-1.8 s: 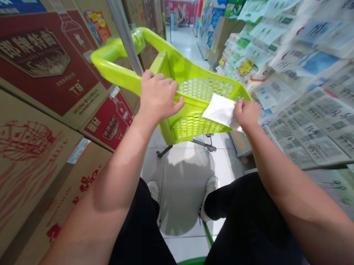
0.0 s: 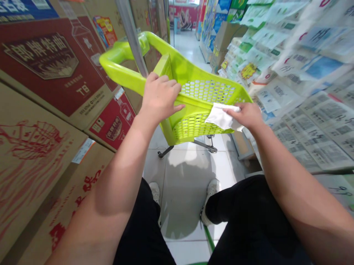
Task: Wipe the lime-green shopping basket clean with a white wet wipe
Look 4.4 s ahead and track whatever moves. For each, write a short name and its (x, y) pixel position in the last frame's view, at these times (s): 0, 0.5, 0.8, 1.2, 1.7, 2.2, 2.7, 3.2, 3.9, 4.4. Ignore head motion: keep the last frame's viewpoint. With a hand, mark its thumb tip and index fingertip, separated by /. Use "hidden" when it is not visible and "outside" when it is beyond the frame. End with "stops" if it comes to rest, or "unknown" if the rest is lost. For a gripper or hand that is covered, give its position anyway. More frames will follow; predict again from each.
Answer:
lime-green shopping cart: (192, 99) (193, 100) (195, 98) (197, 95) (203, 96) (202, 96) stops
white wet wipe: (227, 118) (229, 125) (225, 126) (213, 134) (192, 134) (172, 115) (173, 116) (209, 120) (198, 129) (196, 130)
left hand: (195, 107)/(187, 96) (189, 101)/(182, 83) (188, 94)/(177, 75) (188, 97)/(175, 77) (189, 102)/(183, 88) (172, 93)/(170, 86) (173, 100)/(175, 95) (177, 100)/(180, 94) (179, 105)/(180, 102) (175, 108)/(179, 93)
right hand: (224, 111)/(232, 113) (228, 117)/(242, 126) (222, 117)/(235, 127) (215, 121)/(224, 133) (191, 126)/(192, 126) (196, 130)/(189, 124) (179, 124)/(178, 127) (240, 89)/(227, 98) (186, 134)/(189, 132) (192, 130)/(195, 130)

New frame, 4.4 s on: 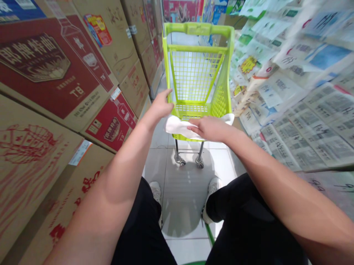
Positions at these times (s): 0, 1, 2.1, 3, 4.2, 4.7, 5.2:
lime-green shopping cart: (198, 90) (198, 89) (200, 89) (198, 88) (201, 90) (192, 91) (189, 87)
white wet wipe: (192, 128) (189, 128) (189, 129) (184, 129) (194, 130) (174, 133) (164, 130)
left hand: (171, 106)/(175, 91) (170, 109)/(174, 100) (169, 110)/(170, 102) (167, 110)/(166, 100) (174, 116)/(175, 104) (153, 104)/(153, 94) (140, 112)/(143, 102)
right hand: (188, 128)/(192, 128) (190, 129)/(194, 128) (183, 128)/(190, 130) (177, 127)/(183, 128) (174, 128)/(179, 129) (185, 125)/(192, 128) (172, 121)/(174, 125)

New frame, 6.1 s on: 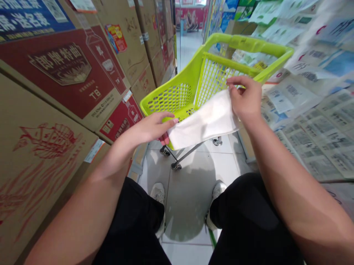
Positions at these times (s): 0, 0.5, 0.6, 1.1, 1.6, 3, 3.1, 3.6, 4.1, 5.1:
lime-green shopping cart: (204, 92) (209, 93) (209, 96) stops
white wet wipe: (206, 121) (199, 128) (194, 131) (206, 127) (205, 129) (217, 118) (229, 112) (231, 111) (215, 120) (221, 114)
left hand: (177, 121)/(177, 120) (184, 142)/(182, 137) (179, 146)/(183, 138) (189, 133)/(193, 124) (195, 126)/(190, 127) (186, 133)/(178, 131) (189, 134)/(179, 131) (187, 134)/(177, 131) (184, 132)/(177, 129) (186, 129)/(179, 126)
right hand: (227, 84)/(224, 84) (198, 110)/(194, 109) (184, 127)/(187, 128) (198, 113)/(202, 121) (198, 115)/(200, 119) (194, 120)/(198, 123) (204, 112)/(209, 117) (209, 109)/(212, 116) (196, 121)/(196, 120) (189, 131)/(189, 116)

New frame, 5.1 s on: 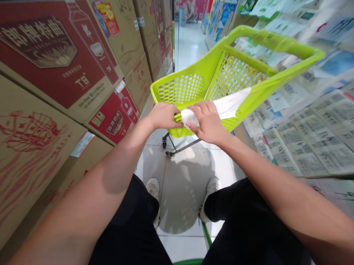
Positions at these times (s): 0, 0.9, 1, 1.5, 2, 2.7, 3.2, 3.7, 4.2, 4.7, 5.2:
white wet wipe: (220, 108) (248, 94) (247, 95) (214, 110) (213, 110) (206, 113) (246, 100) (245, 100) (216, 108) (219, 104) (249, 94)
left hand: (183, 124)/(176, 120) (184, 124)/(179, 121) (184, 124)/(179, 121) (187, 117)/(176, 122) (189, 119)/(184, 117) (180, 125)/(179, 123) (171, 127)/(166, 125) (166, 124)/(169, 121) (174, 115)/(166, 118) (179, 110)/(174, 106) (178, 107)/(171, 105)
right hand: (186, 125)/(186, 110) (218, 99)/(215, 99) (217, 100)/(214, 97) (213, 103)/(209, 100) (199, 102)/(198, 101) (192, 113)/(195, 112) (223, 98)/(221, 101) (229, 100)/(230, 94) (206, 106)/(204, 102) (196, 110)/(198, 99) (233, 94)/(233, 89)

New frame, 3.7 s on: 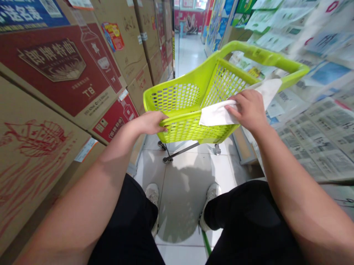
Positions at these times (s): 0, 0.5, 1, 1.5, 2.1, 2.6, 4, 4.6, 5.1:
white wet wipe: (238, 107) (211, 115) (213, 112) (241, 102) (211, 110) (215, 109) (211, 115) (211, 114) (237, 109)
left hand: (165, 130)/(167, 127) (172, 122)/(165, 124) (176, 117)/(172, 113) (176, 114)/(170, 112) (177, 114)/(174, 113) (184, 111)/(183, 97) (176, 118)/(176, 114) (179, 119)/(180, 114) (180, 120)/(181, 113)
right hand: (223, 108)/(225, 103) (202, 114)/(200, 109) (192, 118)/(194, 107) (226, 102)/(227, 98) (203, 107)/(204, 104) (206, 108)/(202, 107) (181, 114)/(187, 110) (176, 118)/(179, 111) (201, 106)/(207, 103)

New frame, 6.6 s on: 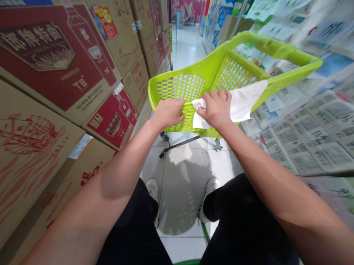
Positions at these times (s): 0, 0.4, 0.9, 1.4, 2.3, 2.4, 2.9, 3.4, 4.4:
lime-green shopping cart: (209, 92) (208, 92) (209, 92) (206, 93) (208, 94) (209, 95) (208, 98) (208, 94) (216, 84)
white wet wipe: (234, 105) (237, 102) (234, 104) (249, 99) (285, 83) (286, 87) (257, 105) (241, 104) (211, 113)
left hand: (182, 114)/(182, 108) (180, 112)/(179, 108) (182, 113)/(182, 108) (178, 112)/(179, 108) (174, 106)/(170, 106) (172, 103)/(168, 106) (178, 107)/(175, 107) (171, 105)/(168, 111) (184, 118)/(183, 111)
right hand: (199, 107)/(200, 100) (208, 106)/(210, 100) (197, 107)/(204, 100) (219, 92)/(223, 98) (260, 84)/(258, 84) (241, 94)/(243, 90) (223, 99)/(223, 97) (210, 107)/(214, 96) (216, 99)/(210, 110)

